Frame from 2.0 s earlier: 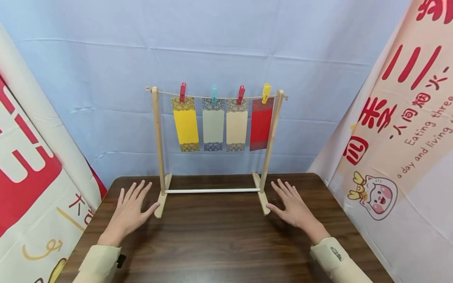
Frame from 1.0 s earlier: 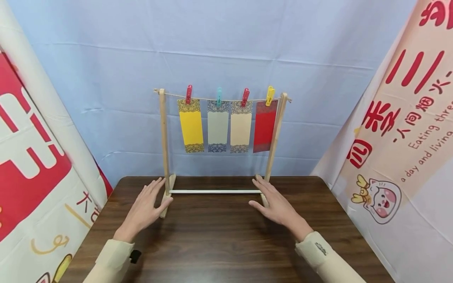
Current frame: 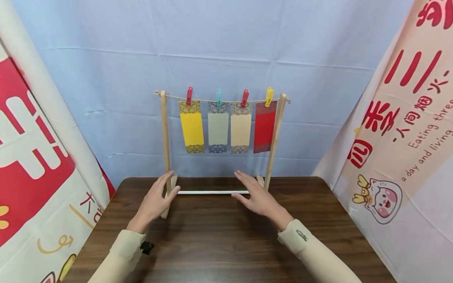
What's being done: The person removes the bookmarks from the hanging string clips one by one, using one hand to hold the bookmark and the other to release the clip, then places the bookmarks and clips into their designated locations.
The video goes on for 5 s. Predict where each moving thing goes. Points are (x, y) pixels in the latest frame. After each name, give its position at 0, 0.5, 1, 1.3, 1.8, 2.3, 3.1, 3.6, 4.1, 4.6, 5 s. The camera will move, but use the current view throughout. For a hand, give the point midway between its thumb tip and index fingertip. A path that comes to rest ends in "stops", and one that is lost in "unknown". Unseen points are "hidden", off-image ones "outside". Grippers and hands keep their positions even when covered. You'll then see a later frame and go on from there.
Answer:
left hand: (182, 179) (183, 173) (187, 166) (187, 162) (189, 159) (192, 155) stops
right hand: (239, 184) (233, 179) (228, 169) (225, 161) (219, 146) (214, 130) (201, 104) (196, 95) stops

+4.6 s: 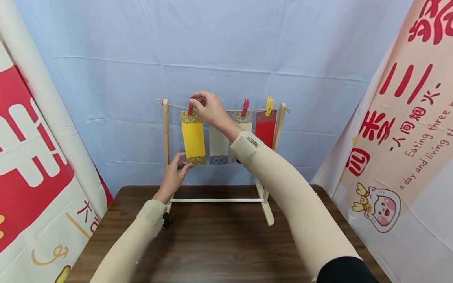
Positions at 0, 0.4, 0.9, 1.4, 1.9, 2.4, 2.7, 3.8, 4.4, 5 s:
yellow bookmark: (193, 138) (192, 139) (190, 139) (189, 141) (192, 144) (189, 149) (189, 153) (177, 164) (172, 175) (161, 182)
red clothespin: (191, 107) (191, 108) (192, 105) (192, 103) (197, 105) (206, 123) (214, 131) (242, 159) (258, 177) (269, 189)
left hand: (196, 160) (193, 159) (192, 159) (191, 161) (193, 164) (191, 169) (190, 173) (179, 185) (173, 196) (162, 203)
right hand: (196, 100) (196, 102) (198, 100) (198, 99) (203, 104) (210, 120) (218, 129) (248, 158) (262, 176) (273, 188)

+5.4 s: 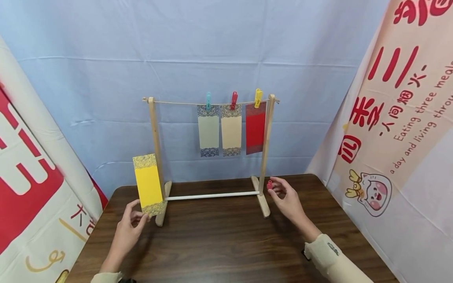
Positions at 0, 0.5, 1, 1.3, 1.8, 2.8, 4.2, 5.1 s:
yellow bookmark: (149, 186) (143, 191) (139, 195) (140, 197) (139, 199) (141, 204) (145, 208) (145, 209)
red clothespin: (270, 185) (275, 189) (279, 193) (281, 195) (281, 197) (281, 197) (280, 201) (280, 203)
left hand: (150, 207) (143, 212) (139, 215) (138, 216) (137, 218) (138, 220) (140, 221) (139, 226)
right hand: (274, 184) (279, 189) (284, 192) (286, 194) (286, 196) (286, 198) (284, 201) (284, 202)

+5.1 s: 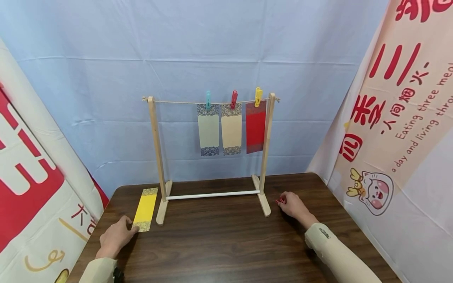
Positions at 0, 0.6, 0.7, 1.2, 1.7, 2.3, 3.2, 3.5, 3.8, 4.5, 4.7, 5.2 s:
left hand: (140, 225) (139, 223) (140, 222) (145, 215) (155, 209) (164, 201) (179, 187) (183, 184) (185, 182) (193, 174) (194, 173) (197, 169)
right hand: (285, 201) (283, 197) (283, 196) (280, 191) (276, 186) (272, 179) (262, 170) (259, 167) (255, 164) (248, 158) (245, 155) (239, 149)

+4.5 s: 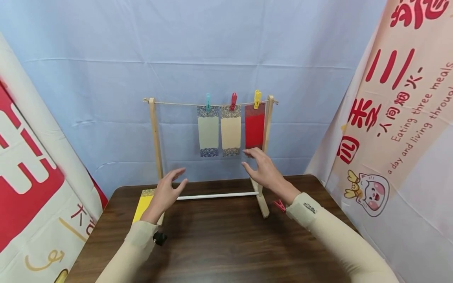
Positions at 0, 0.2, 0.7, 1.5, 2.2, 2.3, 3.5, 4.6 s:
left hand: (193, 175) (194, 173) (196, 169) (203, 163) (206, 158) (207, 157) stops
right hand: (247, 159) (244, 156) (238, 150) (227, 136) (221, 124) (220, 122) (215, 100) (212, 97)

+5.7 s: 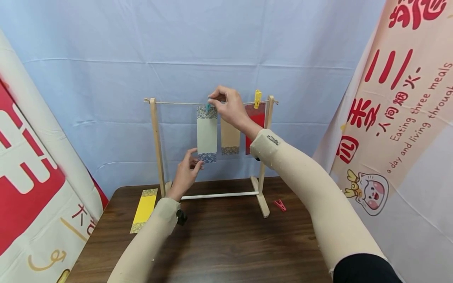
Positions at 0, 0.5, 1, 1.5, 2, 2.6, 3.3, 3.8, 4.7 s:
pale green bookmark with blue patterned ends: (207, 134) (205, 138) (203, 141) (203, 144) (203, 148) (202, 153) (197, 157) (194, 161) (192, 169)
teal clothespin: (210, 105) (210, 104) (208, 103) (210, 107) (211, 117) (213, 129) (220, 146) (224, 158) (233, 171)
left hand: (206, 155) (205, 158) (203, 160) (203, 163) (203, 167) (202, 172) (199, 177) (196, 181) (192, 190)
right hand: (214, 100) (215, 101) (215, 102) (219, 107) (219, 117) (223, 129) (226, 146) (229, 158) (238, 170)

